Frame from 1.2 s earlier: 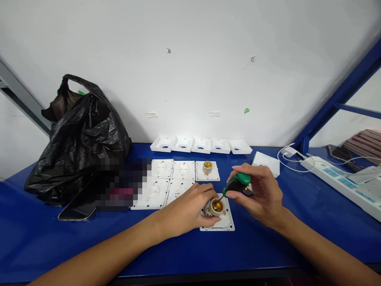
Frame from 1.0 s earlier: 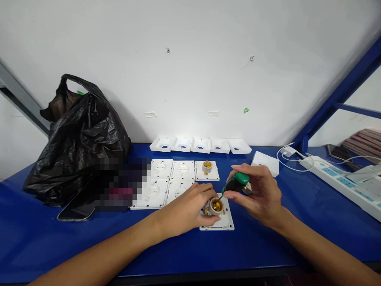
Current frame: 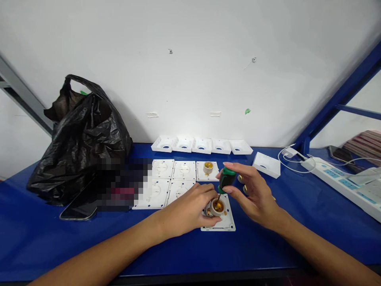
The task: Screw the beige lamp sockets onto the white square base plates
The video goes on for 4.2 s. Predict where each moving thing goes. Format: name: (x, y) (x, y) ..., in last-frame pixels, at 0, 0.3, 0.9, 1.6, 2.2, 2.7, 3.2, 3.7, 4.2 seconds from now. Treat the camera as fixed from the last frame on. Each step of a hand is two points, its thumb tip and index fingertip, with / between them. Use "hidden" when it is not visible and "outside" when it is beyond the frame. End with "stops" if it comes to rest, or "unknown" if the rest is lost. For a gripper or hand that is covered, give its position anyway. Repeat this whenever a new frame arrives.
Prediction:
green and black screwdriver: (226, 180) (225, 177) (230, 180) (228, 177) (233, 181) (231, 176) (233, 177) (231, 185) (229, 177)
right hand: (224, 190)/(225, 167) (223, 187)/(224, 162) (224, 189)/(227, 165) (226, 185)/(222, 160) (225, 190)/(225, 164) (233, 180)/(224, 161) (235, 182)/(225, 164) (235, 193)/(222, 175) (234, 183)/(225, 165)

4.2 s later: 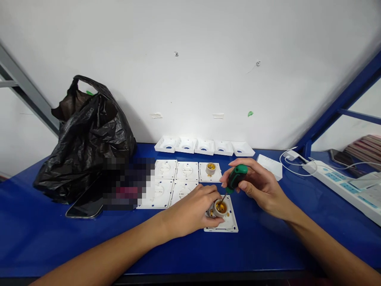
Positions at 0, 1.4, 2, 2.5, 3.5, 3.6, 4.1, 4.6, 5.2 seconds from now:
green and black screwdriver: (235, 179) (235, 179) (236, 180) (238, 189) (235, 180) (235, 181) (230, 184) (231, 181) (235, 180)
right hand: (239, 185)/(230, 168) (239, 186)/(231, 167) (239, 188)/(232, 168) (242, 198)/(234, 180) (236, 185)/(228, 166) (237, 186)/(228, 167) (233, 191)/(226, 168) (233, 189)/(230, 166) (233, 186)/(238, 164)

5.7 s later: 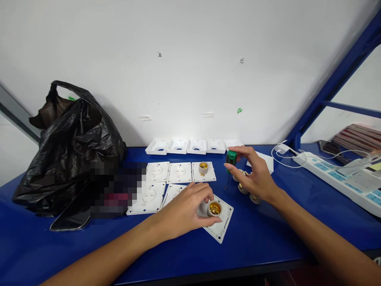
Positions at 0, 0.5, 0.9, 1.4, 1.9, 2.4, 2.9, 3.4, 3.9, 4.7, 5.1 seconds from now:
green and black screwdriver: (230, 164) (234, 160) (246, 154) (237, 167) (232, 172) (228, 173) (228, 179) (230, 177) (227, 177) (227, 180) (230, 179)
beige lamp socket with white square base plate: (215, 214) (215, 215) (212, 203) (216, 211) (217, 213) stops
left hand: (220, 223)/(209, 208) (214, 223)/(216, 208) (217, 207)/(211, 200) (223, 217)/(210, 207) (222, 219)/(215, 208) (224, 222)/(214, 210) stops
right hand: (226, 165)/(227, 151) (230, 161)/(234, 146) (244, 150)/(252, 137) (234, 165)/(241, 149) (226, 174)/(234, 155) (222, 175)/(229, 157) (221, 186)/(229, 163) (223, 183)/(231, 161) (222, 186)/(228, 162) (221, 192)/(228, 165) (220, 194)/(237, 164)

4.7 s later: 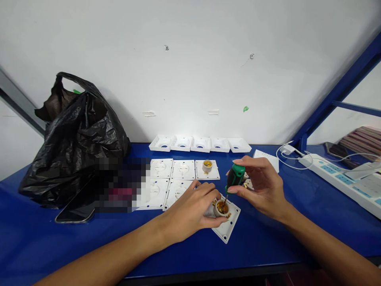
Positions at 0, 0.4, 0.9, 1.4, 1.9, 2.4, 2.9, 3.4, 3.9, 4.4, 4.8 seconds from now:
right hand: (227, 191)/(237, 164) (226, 193)/(246, 163) (228, 197)/(238, 172) (229, 191)/(237, 165) (230, 190)/(230, 163) (229, 189)/(232, 164) (229, 190)/(236, 166) (230, 189)/(246, 170) (230, 186)/(240, 166) (230, 185)/(239, 167) (230, 189)/(242, 170)

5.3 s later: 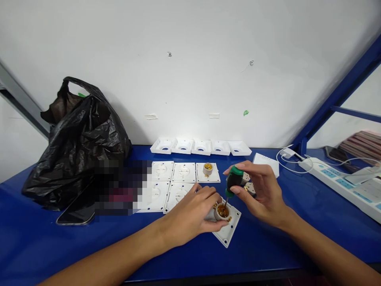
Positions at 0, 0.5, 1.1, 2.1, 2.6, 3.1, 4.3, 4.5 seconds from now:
right hand: (232, 190)/(239, 167) (228, 189)/(246, 171) (228, 186)/(244, 169) (230, 189)/(242, 170) (230, 188)/(242, 170) (233, 189)/(244, 173) (241, 186)/(244, 173) (245, 183)/(246, 172)

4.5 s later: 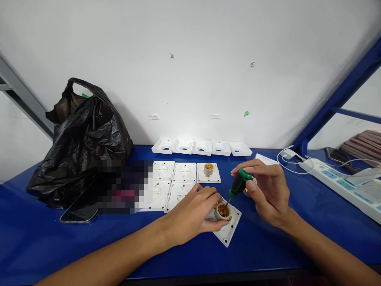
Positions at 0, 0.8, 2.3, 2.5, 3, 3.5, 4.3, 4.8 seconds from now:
right hand: (245, 183)/(246, 172) (245, 184)/(247, 172) (239, 186)/(246, 173) (239, 189)/(239, 171) (236, 191)/(237, 172) (236, 192)/(238, 174) (231, 192)/(241, 175) (232, 191)/(242, 175)

